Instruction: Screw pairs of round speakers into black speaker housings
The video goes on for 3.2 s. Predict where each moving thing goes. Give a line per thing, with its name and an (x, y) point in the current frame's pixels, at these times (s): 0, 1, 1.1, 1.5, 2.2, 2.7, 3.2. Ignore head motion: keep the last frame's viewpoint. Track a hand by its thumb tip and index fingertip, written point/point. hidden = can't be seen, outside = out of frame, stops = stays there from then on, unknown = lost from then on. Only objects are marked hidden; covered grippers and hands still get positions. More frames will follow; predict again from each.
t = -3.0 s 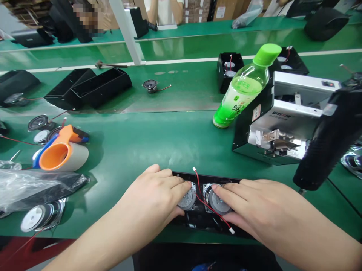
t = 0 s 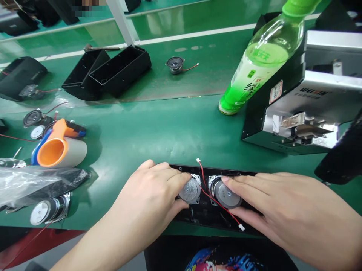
black electric screwdriver: (345, 153) (345, 153) (345, 153) outside hidden hidden hidden
left hand: (181, 199)/(187, 187) (185, 201)/(187, 181) (184, 201)/(187, 180) (180, 193)/(189, 173) (201, 195)/(231, 164) (240, 211)/(243, 181) (239, 200)/(239, 177)
right hand: (234, 204)/(227, 188) (233, 199)/(226, 184) (233, 199)/(225, 184) (324, 166)/outside unknown

